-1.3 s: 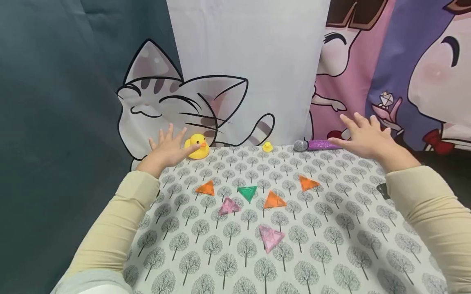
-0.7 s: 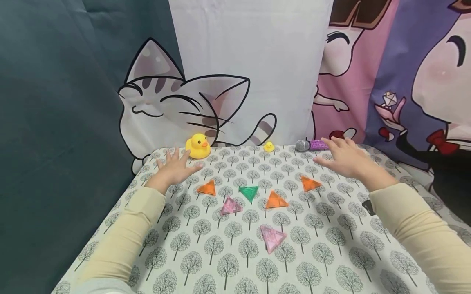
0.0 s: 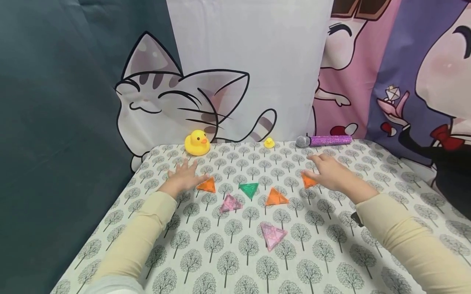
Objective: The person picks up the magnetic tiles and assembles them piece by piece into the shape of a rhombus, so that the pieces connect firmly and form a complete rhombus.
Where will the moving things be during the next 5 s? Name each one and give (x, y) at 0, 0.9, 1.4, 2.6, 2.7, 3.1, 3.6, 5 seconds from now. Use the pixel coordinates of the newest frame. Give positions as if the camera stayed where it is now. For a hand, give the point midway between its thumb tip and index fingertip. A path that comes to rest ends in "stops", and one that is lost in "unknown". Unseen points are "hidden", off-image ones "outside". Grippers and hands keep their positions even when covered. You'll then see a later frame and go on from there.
orange triangular magnetic tile: (208, 185) (210, 185) (212, 185) (251, 184) (255, 186) (262, 189) (267, 192) (268, 190)
left hand: (202, 168) (208, 188) (210, 188) (252, 178) (257, 179) (262, 183) (266, 186) (271, 189)
right hand: (305, 163) (289, 187) (283, 202) (282, 204) (282, 204) (283, 204) (283, 204) (272, 231)

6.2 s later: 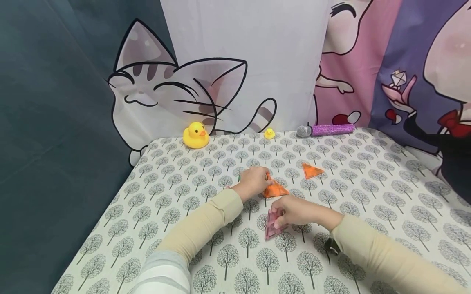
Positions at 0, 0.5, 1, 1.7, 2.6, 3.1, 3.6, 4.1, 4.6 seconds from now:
pink triangular magnetic tile: (273, 224) (274, 216) (276, 205) (276, 193) stops
right hand: (275, 227) (275, 219) (278, 207) (277, 195) (280, 190) (287, 189) (291, 190) (298, 186) (305, 178)

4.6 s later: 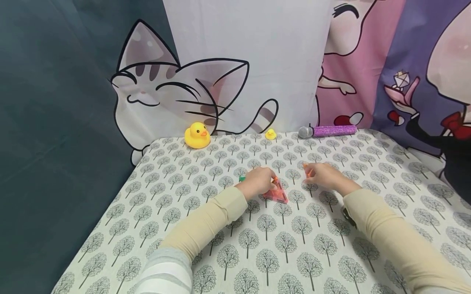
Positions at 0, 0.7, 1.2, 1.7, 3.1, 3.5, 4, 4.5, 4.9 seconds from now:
orange triangular magnetic tile: (274, 187) (275, 187) (274, 187) (266, 192) (232, 196) (231, 196) (230, 194) (230, 197) (229, 199)
orange triangular magnetic tile: (277, 194) (277, 195) (277, 195) (268, 199) (238, 205) (238, 205) (238, 205) (241, 205) (259, 207)
pink triangular magnetic tile: (277, 194) (277, 194) (277, 194) (267, 198) (237, 206) (236, 206) (235, 205) (238, 204) (252, 204)
left hand: (276, 184) (276, 185) (278, 184) (266, 190) (232, 190) (231, 189) (227, 188) (225, 193) (228, 193)
right hand: (306, 179) (310, 174) (310, 175) (311, 176) (300, 176) (276, 186) (240, 207) (246, 210) (257, 209)

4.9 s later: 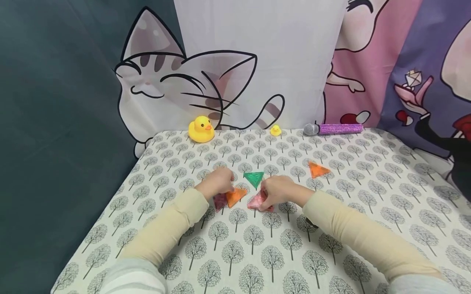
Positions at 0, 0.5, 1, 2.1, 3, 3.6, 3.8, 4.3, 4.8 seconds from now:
orange triangular magnetic tile: (235, 196) (228, 190) (228, 190) (228, 190) (237, 196) (244, 194) (256, 196) stops
orange triangular magnetic tile: (265, 205) (268, 205) (267, 202) (264, 197) (261, 193) stops
pink triangular magnetic tile: (258, 202) (259, 201) (259, 199) (260, 197) (263, 201) (265, 201) (267, 201) stops
pink triangular magnetic tile: (220, 201) (220, 201) (220, 201) (220, 201) (220, 202) (233, 200) (244, 205) stops
left hand: (233, 189) (252, 210) (251, 211) (254, 210) (236, 197) (247, 185) (256, 187) (262, 188) (259, 190)
right hand: (263, 206) (264, 206) (264, 205) (263, 197) (265, 201) (267, 202) (267, 203) (267, 200) (267, 195)

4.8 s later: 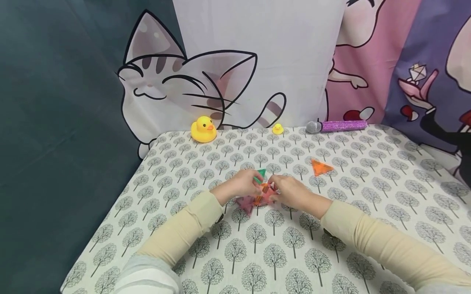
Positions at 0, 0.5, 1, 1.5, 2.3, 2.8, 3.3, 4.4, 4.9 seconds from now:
orange triangular magnetic tile: (261, 194) (261, 194) (260, 194) (260, 194) (226, 191) (226, 186) stops
orange triangular magnetic tile: (266, 191) (265, 192) (265, 192) (266, 193) (232, 190) (230, 190) (230, 190) hidden hidden
pink triangular magnetic tile: (269, 197) (268, 197) (267, 196) (267, 196) (231, 192) (228, 192) (228, 192) hidden hidden
pink triangular magnetic tile: (246, 203) (249, 204) (239, 196) (225, 192) (224, 171) (222, 171) (234, 177) (254, 198) (257, 195)
green triangular magnetic tile: (260, 175) (260, 175) (260, 175) (260, 175) (260, 175) (250, 178) (261, 185) (266, 197) (268, 195)
left hand: (261, 188) (249, 208) (235, 197) (222, 191) (222, 173) (218, 173) (231, 179) (253, 193) (259, 196)
right hand: (269, 194) (264, 191) (262, 193) (273, 205) (238, 204) (249, 191) (265, 194) (270, 204) (275, 198)

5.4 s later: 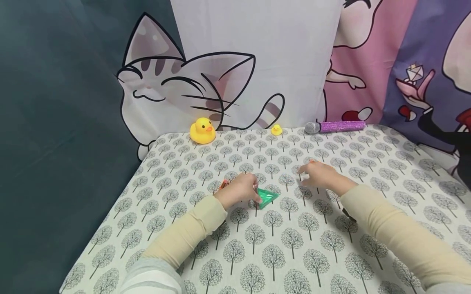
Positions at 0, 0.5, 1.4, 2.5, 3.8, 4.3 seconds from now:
pink triangular magnetic tile: (255, 197) (255, 196) (255, 195) (257, 193) hidden (291, 183)
green triangular magnetic tile: (266, 197) (266, 197) (266, 197) (263, 195) (272, 193) (301, 190)
orange triangular magnetic tile: (313, 163) (315, 168) (308, 169) (268, 201) (269, 197) (290, 188)
left hand: (259, 197) (258, 197) (258, 196) (260, 193) (236, 176) (226, 184)
right hand: (300, 179) (315, 176) (308, 176) (271, 207) (267, 193) (290, 179)

